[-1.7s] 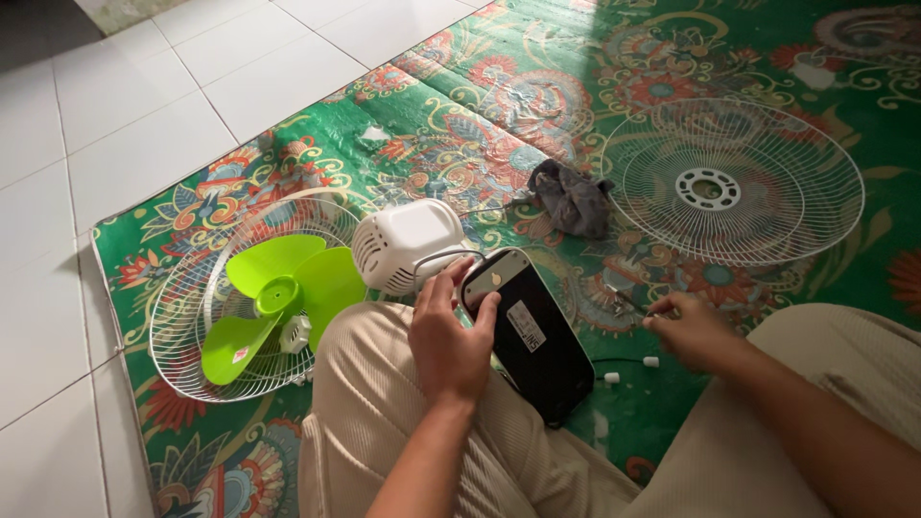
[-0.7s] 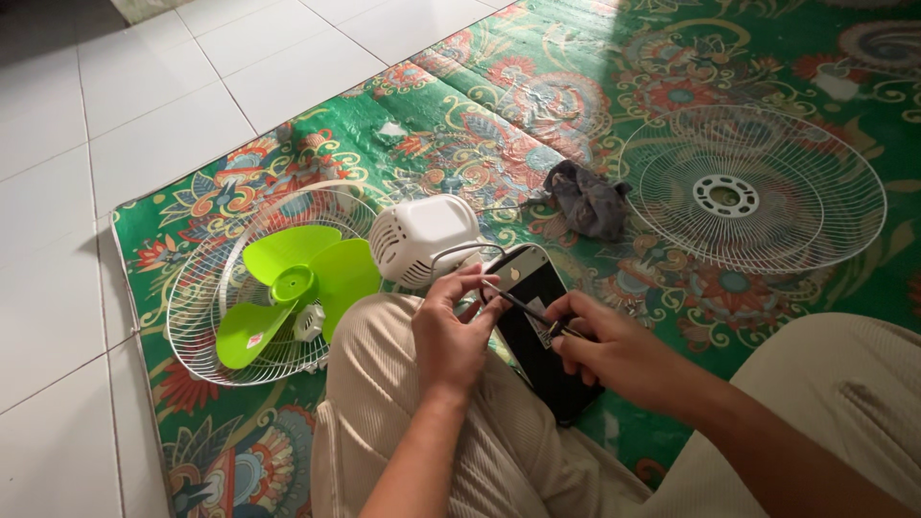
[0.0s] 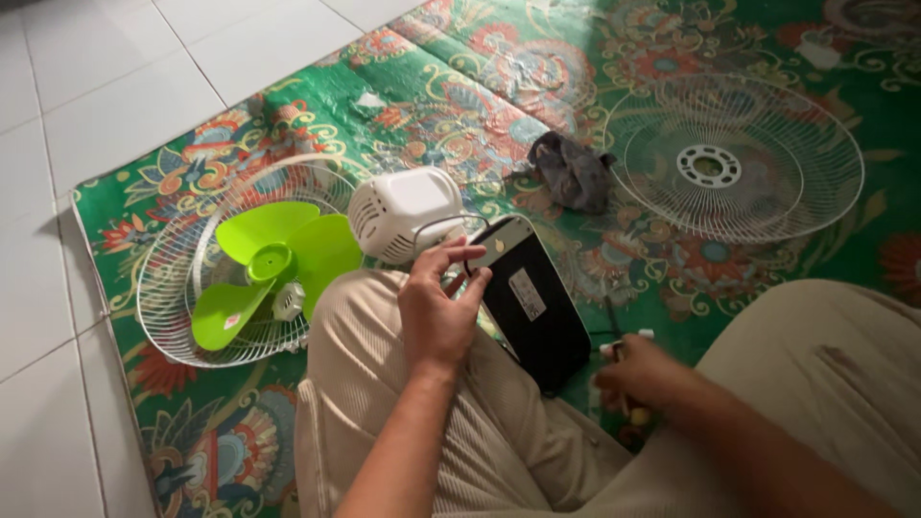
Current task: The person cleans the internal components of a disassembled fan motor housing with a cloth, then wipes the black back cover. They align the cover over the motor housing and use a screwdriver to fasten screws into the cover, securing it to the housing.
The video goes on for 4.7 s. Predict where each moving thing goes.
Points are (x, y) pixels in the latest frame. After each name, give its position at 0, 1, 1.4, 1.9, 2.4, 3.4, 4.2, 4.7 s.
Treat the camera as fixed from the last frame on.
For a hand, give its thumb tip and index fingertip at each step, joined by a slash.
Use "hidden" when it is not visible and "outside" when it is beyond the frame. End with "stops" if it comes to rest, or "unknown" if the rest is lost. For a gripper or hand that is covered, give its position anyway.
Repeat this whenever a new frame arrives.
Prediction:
black and yellow screwdriver: (619, 350) (611, 377) (598, 381) (594, 372) (622, 285) (535, 238) (551, 289) (558, 284)
black back cover with label: (530, 304) (528, 299) (525, 302) (528, 303) (528, 304) (524, 321) (520, 309) (530, 305)
left hand: (487, 270)/(480, 247) (483, 269)/(481, 249) (478, 271)/(478, 250) (478, 273)/(478, 253) (479, 272)/(463, 241) (477, 270)/(451, 239) (475, 263)/(463, 243) (473, 263)/(468, 247)
right hand: (593, 370)/(607, 362) (602, 427)/(613, 399) (587, 441)/(604, 402) (580, 432)/(603, 400) (585, 303)/(611, 293) (484, 255)/(516, 245) (517, 263)/(537, 266) (553, 302)/(551, 276)

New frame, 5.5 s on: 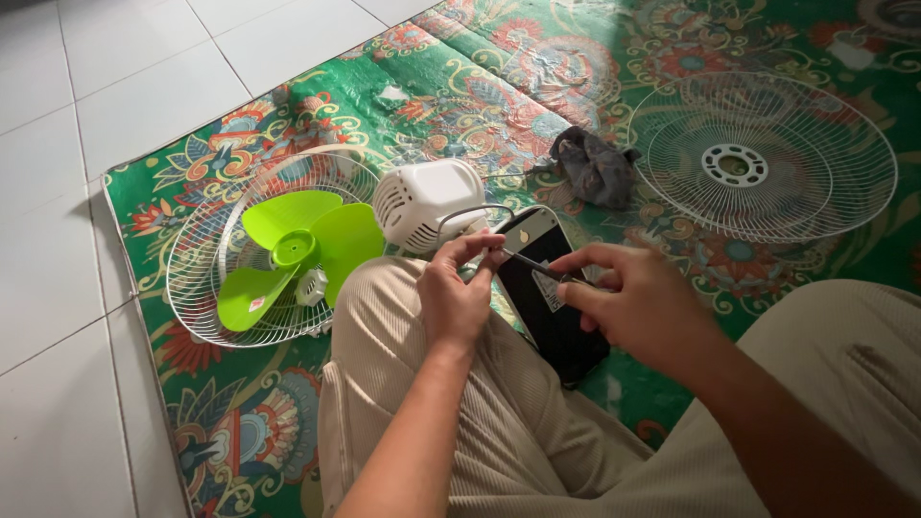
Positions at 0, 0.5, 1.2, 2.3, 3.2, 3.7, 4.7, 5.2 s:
black and yellow screwdriver: (561, 276) (557, 265) (540, 263) (561, 261) (557, 266) (555, 268) (564, 254) (558, 263)
left hand: (500, 255)/(495, 239) (496, 254)/(492, 237) (496, 254)/(491, 236) (493, 255)/(481, 241) stops
right hand: (558, 292)/(554, 276) (557, 277)/(573, 251) (547, 270)/(582, 266) (557, 274)/(584, 257) (553, 281)/(582, 251) (549, 290)/(582, 254) (567, 272)/(580, 244) (547, 283)/(575, 249)

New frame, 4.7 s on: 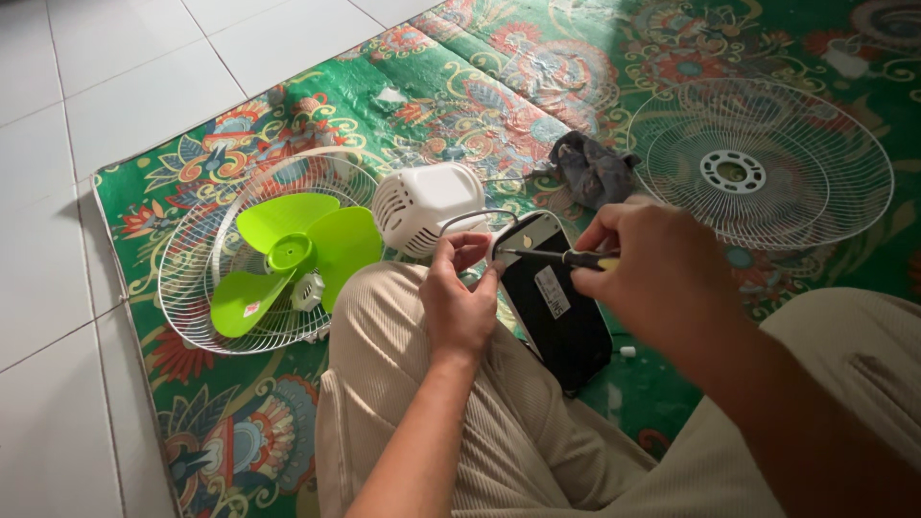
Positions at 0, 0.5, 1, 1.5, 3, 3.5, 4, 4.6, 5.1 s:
black and yellow screwdriver: (570, 258) (564, 267) (555, 265) (563, 265) (542, 264) (556, 269) (552, 280) (558, 279) (531, 268)
right hand: (574, 276)/(587, 247) (553, 287)/(581, 253) (557, 268)/(593, 269) (560, 285)/(592, 265) (551, 273)/(579, 282) (552, 278)/(578, 275) (542, 292)/(568, 276) (557, 291)/(576, 302) (531, 284)/(562, 277)

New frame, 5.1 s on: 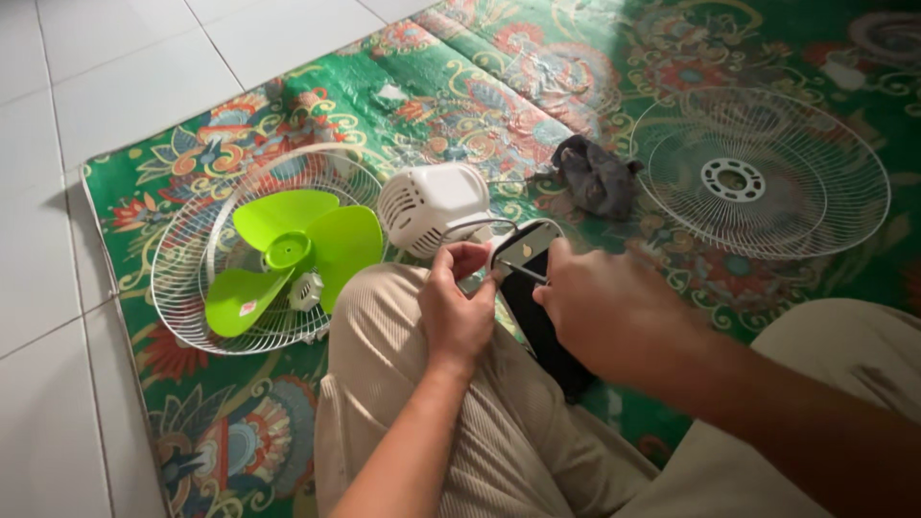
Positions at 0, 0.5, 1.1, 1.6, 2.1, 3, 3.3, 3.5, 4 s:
black and yellow screwdriver: (538, 278) (532, 282) (549, 269) (539, 270) (559, 275) (673, 299) (666, 295) (638, 264) (606, 240)
black back cover with label: (543, 312) (547, 313) (553, 312) (553, 311) (554, 306) (570, 307) (566, 308) (568, 304) (561, 307)
white fan motor housing: (437, 211) (436, 215) (433, 215) (434, 211) (431, 213) (456, 211) (454, 209) (457, 207) (462, 208)
left hand: (492, 276)/(478, 256) (495, 276)/(481, 257) (503, 271)/(486, 251) (498, 275)/(486, 250) (507, 268)/(488, 246) (523, 265)/(503, 237) (523, 265)/(504, 236) (530, 265)/(515, 232) (525, 266)/(515, 232)
right hand: (538, 294)/(569, 287) (534, 290)/(552, 314) (558, 292)/(573, 271) (533, 280)/(553, 274) (558, 282)/(573, 298) (643, 319)/(658, 318) (643, 305)/(658, 314) (610, 275)/(617, 276) (570, 246)/(572, 246)

